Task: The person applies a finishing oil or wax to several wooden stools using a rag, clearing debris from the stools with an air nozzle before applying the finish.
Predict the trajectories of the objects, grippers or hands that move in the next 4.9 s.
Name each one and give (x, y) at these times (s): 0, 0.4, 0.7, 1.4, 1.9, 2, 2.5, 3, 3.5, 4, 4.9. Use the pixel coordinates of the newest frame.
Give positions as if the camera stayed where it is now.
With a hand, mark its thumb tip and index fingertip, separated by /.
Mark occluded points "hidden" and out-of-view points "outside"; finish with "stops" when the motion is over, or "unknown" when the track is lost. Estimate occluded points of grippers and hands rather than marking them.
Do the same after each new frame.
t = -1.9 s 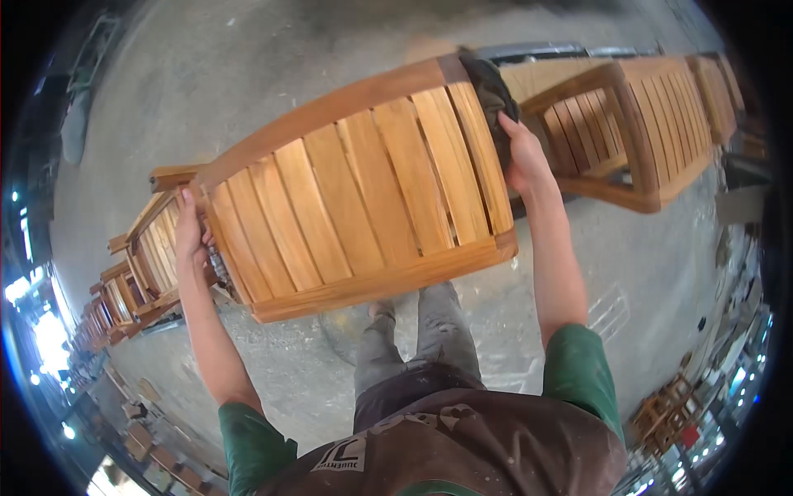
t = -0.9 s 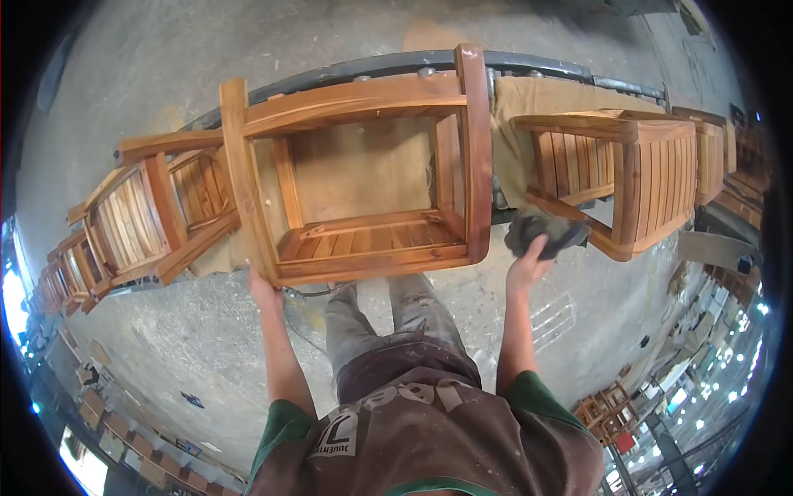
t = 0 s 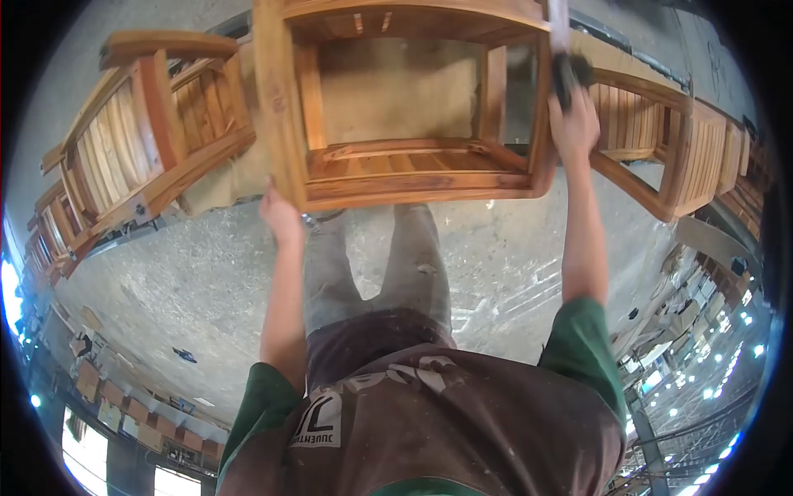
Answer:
slatted wooden stool: (409, 105) (394, 99) (408, 92) (416, 83) (424, 39) (410, 52) (389, 78) stops
dark green rag: (570, 77) (302, 182) (267, 36) (581, 74) (579, 165) (555, 181) (482, 236) (389, 271) (260, 218) (250, 140) (169, 50)
metal air nozzle with hose: hidden hidden hidden (253, 92) (229, 191) (248, 210) (236, 281) (232, 353) (168, 365) (111, 288) (59, 143)
left hand: (264, 177)/(283, 180) (274, 176)/(294, 180) (283, 169)/(296, 177) (262, 15)/(274, 38) (188, 138)/(211, 138) (205, 166)/(223, 162) (241, 243)/(256, 249) (219, 360)/(223, 355) (166, 393)/(164, 382) (103, 305)/(107, 299) (49, 161)/(57, 164)
right hand: (550, 91)/(565, 84) (300, 211)/(306, 203) (227, 71)/(229, 54) (596, 50)/(584, 50) (637, 130)/(617, 111) (617, 141)/(603, 125) (523, 209)/(510, 201) (393, 237)/(376, 224) (226, 260)/(214, 243) (224, 142)/(233, 98) outside

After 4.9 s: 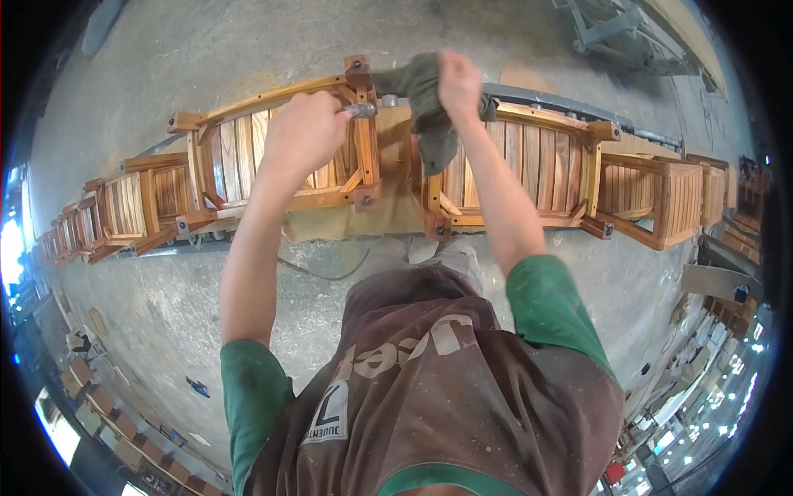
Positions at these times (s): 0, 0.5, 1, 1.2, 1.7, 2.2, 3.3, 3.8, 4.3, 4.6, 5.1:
dark green rag: (428, 105) (461, 124) (460, 152) (460, 145) (458, 155) (483, 177) (609, 116) (641, 209) (617, 216) (615, 226) (611, 136)
metal air nozzle with hose: (364, 109) (421, 122) hidden hidden hidden hidden (632, 129) (628, 228) (608, 248) (583, 238) (592, 161)
left hand: (346, 113)/(334, 121) (405, 124)/(390, 128) (462, 132)/(457, 125) (462, 124)/(453, 119) (466, 224)/(457, 219) (467, 208)/(459, 204) (631, 133)/(621, 128) (627, 225)/(624, 217) (606, 250)/(604, 238) (582, 239)/(578, 224) (590, 165)/(581, 154)
right hand: (448, 59)/(443, 63) (445, 142)/(460, 125) (462, 183)/(472, 157) (460, 154)/(480, 119) (456, 192)/(454, 172) (482, 202)/(487, 189) (609, 114)/(614, 109) (650, 202)/(650, 195) (605, 227)/(608, 221) (619, 226)/(623, 223) (586, 145)/(600, 133)

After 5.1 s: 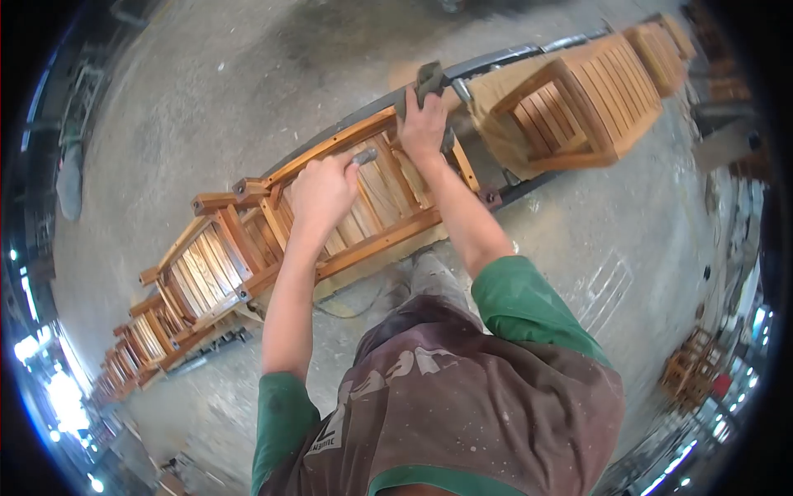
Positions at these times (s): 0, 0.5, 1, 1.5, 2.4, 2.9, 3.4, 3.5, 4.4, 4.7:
dark green rag: (428, 93) (405, 129) (438, 148) (437, 166) (466, 190) (429, 257) hidden hidden hidden hidden
metal air nozzle with hose: (363, 157) (337, 144) (371, 136) (407, 129) (394, 290) hidden hidden hidden hidden hidden
left hand: (353, 168)/(349, 161) (332, 152)/(327, 148) (411, 113)/(405, 112) (393, 139)/(392, 136) (393, 299)/(390, 298) (373, 257)/(371, 255) (341, 251)/(338, 246) (330, 254)/(326, 249) (360, 229)/(359, 223) (372, 217)/(371, 211)
right hand: (406, 125)/(409, 102) (403, 140)/(401, 134) (429, 142)/(430, 123) (447, 151)/(448, 137) (469, 195)/(446, 175) (419, 238)/(421, 230) (367, 231)/(367, 227) (354, 231)/(354, 227) (376, 195)/(377, 191) (386, 180)/(386, 177)

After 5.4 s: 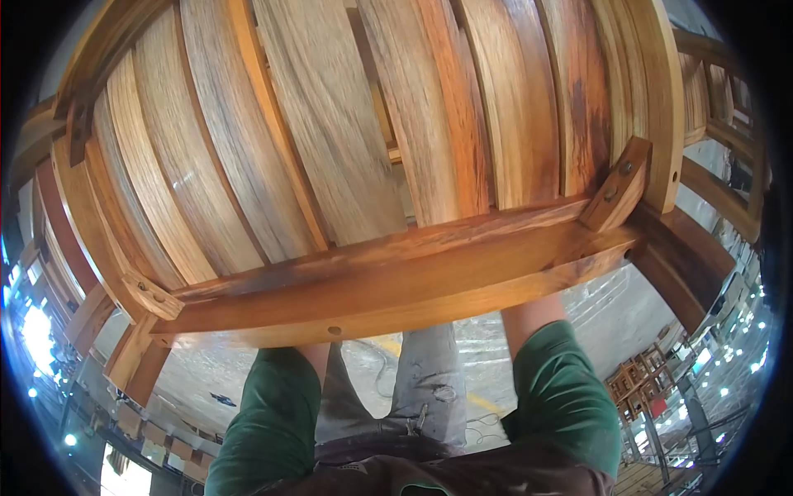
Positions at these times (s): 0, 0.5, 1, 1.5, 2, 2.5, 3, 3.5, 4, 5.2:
dark green rag: hidden (494, 139) hidden hidden hidden (312, 146) (425, 52) (413, 31) (268, 155) (696, 269)
metal air nozzle with hose: hidden hidden hidden hidden hidden (244, 291) (287, 309) (259, 324) (372, 365) hidden
left hand: (402, 160)/(403, 147) (420, 247)/(423, 234) (434, 242)/(438, 228) (358, 129)/(363, 112) (251, 240)/(249, 228) (256, 308)/(255, 304) (298, 327)/(287, 311) (287, 341)/(270, 329) (391, 377)/(377, 368) unknown
right hand: (437, 84)/(436, 77) (453, 160)/(452, 151) (460, 146)/(457, 135) (385, 40)/(382, 32) (252, 140)/(250, 129) (305, 156)/(305, 134) (407, 62)/(419, 40) (385, 43)/(403, 20) (264, 178)/(257, 162) (699, 270)/(696, 261)

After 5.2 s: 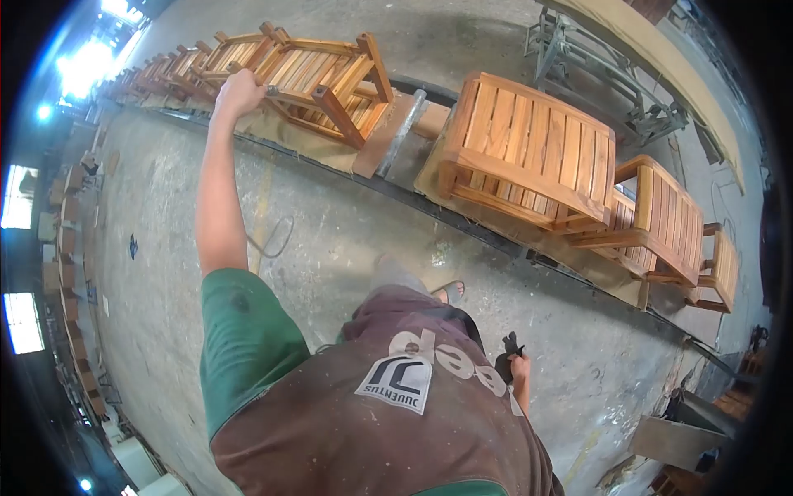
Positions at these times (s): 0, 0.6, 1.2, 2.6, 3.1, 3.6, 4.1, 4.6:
dark green rag: (508, 357) (594, 240) (611, 185) (549, 123) (437, 128) (552, 125) (562, 133) (531, 88)
metal air nozzle with hose: (270, 91) (402, 115) (389, 150) (353, 195) (362, 188) (401, 187) hidden hidden
left hand: (265, 87)/(260, 89) (398, 123)/(397, 117) (367, 133)/(360, 139) (344, 179)/(343, 184) (372, 187)/(366, 195) (402, 186)/(389, 191) (433, 141)/(428, 143) (428, 161)/(414, 170)
right hand: (511, 356)/(512, 352) (599, 237)/(608, 228) (616, 176)/(625, 175) (533, 107)/(539, 100) (440, 129)/(441, 122) (550, 119)/(556, 114) (562, 113)/(570, 109) (539, 103)/(535, 92)

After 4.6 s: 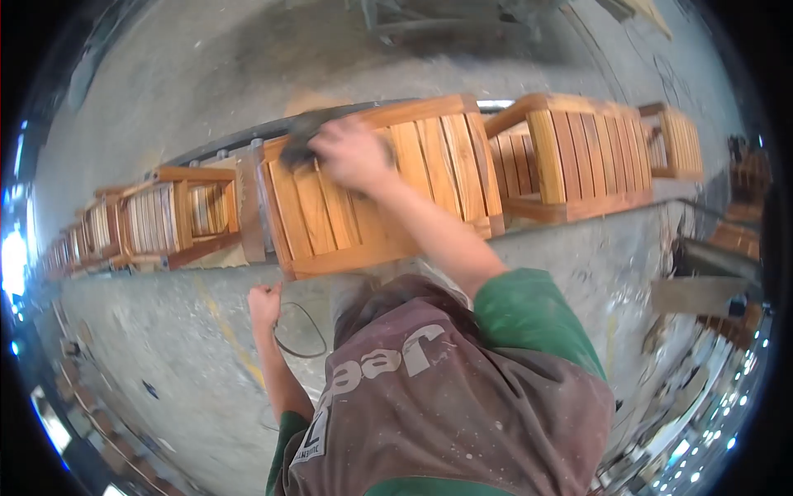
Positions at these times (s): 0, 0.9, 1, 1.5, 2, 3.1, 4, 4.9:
dark green rag: (316, 143) (491, 200) (477, 202) (497, 108) (433, 133) (359, 276) (320, 254) (309, 176)
metal air nozzle with hose: hidden (247, 297) (246, 289) hidden hidden (263, 252) (240, 318) (261, 329)
left hand: (278, 282)/(274, 299) (249, 270)/(244, 277) (254, 256)/(251, 259) (250, 219)/(249, 224) (250, 224)/(254, 226) (265, 206)/(270, 227) (241, 310)/(245, 318) (259, 315)/(263, 320)
right hand: (337, 154)/(324, 144) (492, 211)/(488, 208) (479, 208)/(475, 206) (493, 124)/(494, 114) (435, 125)/(435, 130) (353, 276)/(372, 265) (314, 267)/(318, 260) (307, 173)/(309, 167)

